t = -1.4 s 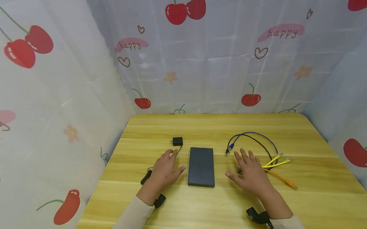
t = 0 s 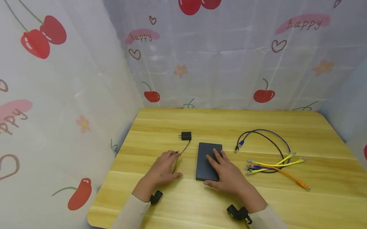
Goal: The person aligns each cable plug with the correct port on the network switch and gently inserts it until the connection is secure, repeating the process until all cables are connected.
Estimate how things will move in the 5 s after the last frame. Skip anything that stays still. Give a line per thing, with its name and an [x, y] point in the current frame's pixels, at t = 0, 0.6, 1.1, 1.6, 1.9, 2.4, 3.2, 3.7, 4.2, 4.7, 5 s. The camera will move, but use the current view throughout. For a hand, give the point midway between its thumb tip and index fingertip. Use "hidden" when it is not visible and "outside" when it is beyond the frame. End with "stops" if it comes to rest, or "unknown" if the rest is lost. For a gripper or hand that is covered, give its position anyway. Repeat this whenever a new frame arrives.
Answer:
left hand: [183, 163] [173, 158] [177, 156] [180, 156] [180, 156] [181, 155] [196, 166] [197, 168] [198, 170] [199, 170] [200, 163]
right hand: [207, 169] [195, 172] [194, 170] [194, 168] [195, 168] [197, 166] [200, 162] [200, 163] [199, 166] [200, 166] [207, 170]

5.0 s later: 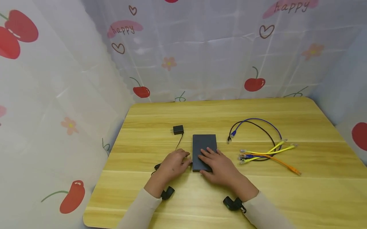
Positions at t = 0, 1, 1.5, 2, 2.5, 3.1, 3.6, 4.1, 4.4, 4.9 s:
yellow ethernet cable: [267, 153] [267, 153] [267, 153] [267, 153] [276, 145] [276, 142] [276, 144] [268, 148] [266, 149] [265, 152]
left hand: [193, 158] [203, 156] [207, 156] [212, 156] [217, 157] stops
right hand: [200, 163] [243, 161] [250, 162] [252, 156] [247, 155] [245, 155] [243, 151] [231, 156] [227, 159] [224, 163]

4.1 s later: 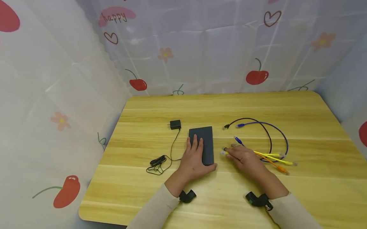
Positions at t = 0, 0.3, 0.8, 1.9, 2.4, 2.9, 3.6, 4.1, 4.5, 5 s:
yellow ethernet cable: [263, 158] [260, 160] [258, 163] [255, 166] [220, 168] stops
blue ethernet cable: [283, 134] [283, 134] [283, 134] [283, 134] [278, 145] [276, 145] [264, 134] [260, 133] stops
right hand: [228, 154] [224, 157] [221, 161] [221, 159] [229, 153] [228, 148] [225, 148] [218, 156] [215, 157] [214, 157]

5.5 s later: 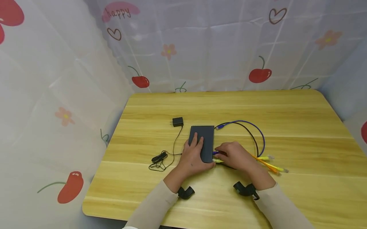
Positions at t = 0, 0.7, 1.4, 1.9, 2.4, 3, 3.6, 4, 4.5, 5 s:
yellow ethernet cable: [262, 158] [262, 158] [262, 158] [262, 158] [262, 158] [262, 158] [262, 158] [238, 162] [228, 148] [222, 146]
orange ethernet cable: [260, 161] [230, 151] [232, 143] [247, 154] [247, 156] [244, 157] [216, 156] stops
right hand: [218, 151] [230, 151] [233, 143] [225, 148] [220, 151] [217, 152] [234, 148] [233, 154] [232, 150] [224, 145]

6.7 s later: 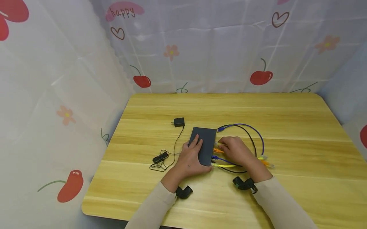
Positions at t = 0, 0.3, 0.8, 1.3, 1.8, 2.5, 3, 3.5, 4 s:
yellow ethernet cable: [219, 144] [218, 144] [235, 144] stops
black ethernet cable: [254, 144] [254, 144] [249, 146] [247, 142] [254, 145] [251, 136] [270, 135] [250, 131] [248, 131]
right hand: [219, 146] [218, 146] [218, 164] [220, 168] [227, 171] [248, 145] [241, 136] [224, 138] [220, 139]

